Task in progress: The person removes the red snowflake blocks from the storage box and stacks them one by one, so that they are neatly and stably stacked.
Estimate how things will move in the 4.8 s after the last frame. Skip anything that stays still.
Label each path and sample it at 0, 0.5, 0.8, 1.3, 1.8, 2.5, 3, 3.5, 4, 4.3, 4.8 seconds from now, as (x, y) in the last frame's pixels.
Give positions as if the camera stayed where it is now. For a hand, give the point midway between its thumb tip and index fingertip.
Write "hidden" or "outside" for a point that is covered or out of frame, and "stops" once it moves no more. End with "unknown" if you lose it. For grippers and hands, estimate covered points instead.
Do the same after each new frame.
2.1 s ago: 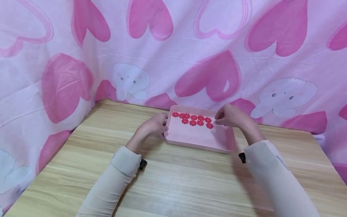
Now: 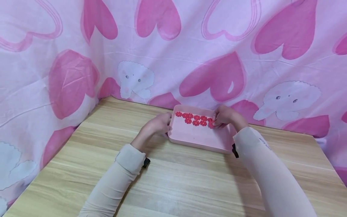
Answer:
red snowflake block: (211, 125) (214, 123) (224, 121) (242, 123) (253, 133) (252, 139) (252, 140) (252, 139) (252, 139) hidden hidden
right hand: (214, 123) (218, 122) (227, 121) (247, 122) (258, 133) (256, 139) (255, 138) (247, 125) (230, 116) (220, 114) (207, 114)

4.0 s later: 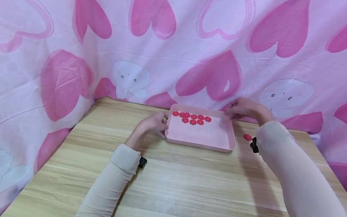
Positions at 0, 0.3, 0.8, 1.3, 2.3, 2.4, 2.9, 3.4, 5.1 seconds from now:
right hand: (227, 114) (217, 112) (203, 113) (200, 118) (200, 123) (200, 123) (201, 123) (205, 118) unknown

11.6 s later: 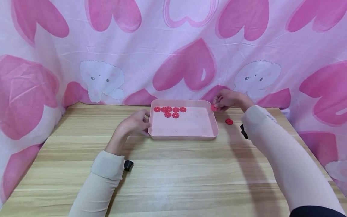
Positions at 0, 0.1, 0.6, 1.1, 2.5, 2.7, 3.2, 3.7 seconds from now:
red snowflake block: (214, 108) (216, 108) (226, 112) (230, 119) stops
right hand: (215, 107) (217, 107) (228, 112) (232, 118) (229, 116) (226, 114) (219, 108) (207, 106)

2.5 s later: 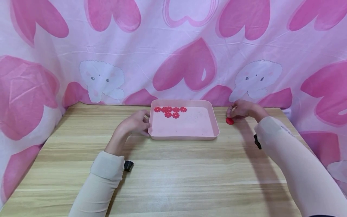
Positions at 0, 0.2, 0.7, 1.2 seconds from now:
right hand: (229, 116) (227, 114) (219, 108) (207, 106)

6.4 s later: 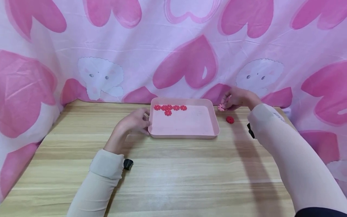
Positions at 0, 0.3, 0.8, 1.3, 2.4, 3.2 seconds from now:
red snowflake block: (221, 107) (226, 113) (231, 117) (230, 119) stops
right hand: (224, 107) (229, 112) (233, 118) (233, 118) (229, 113) (212, 105)

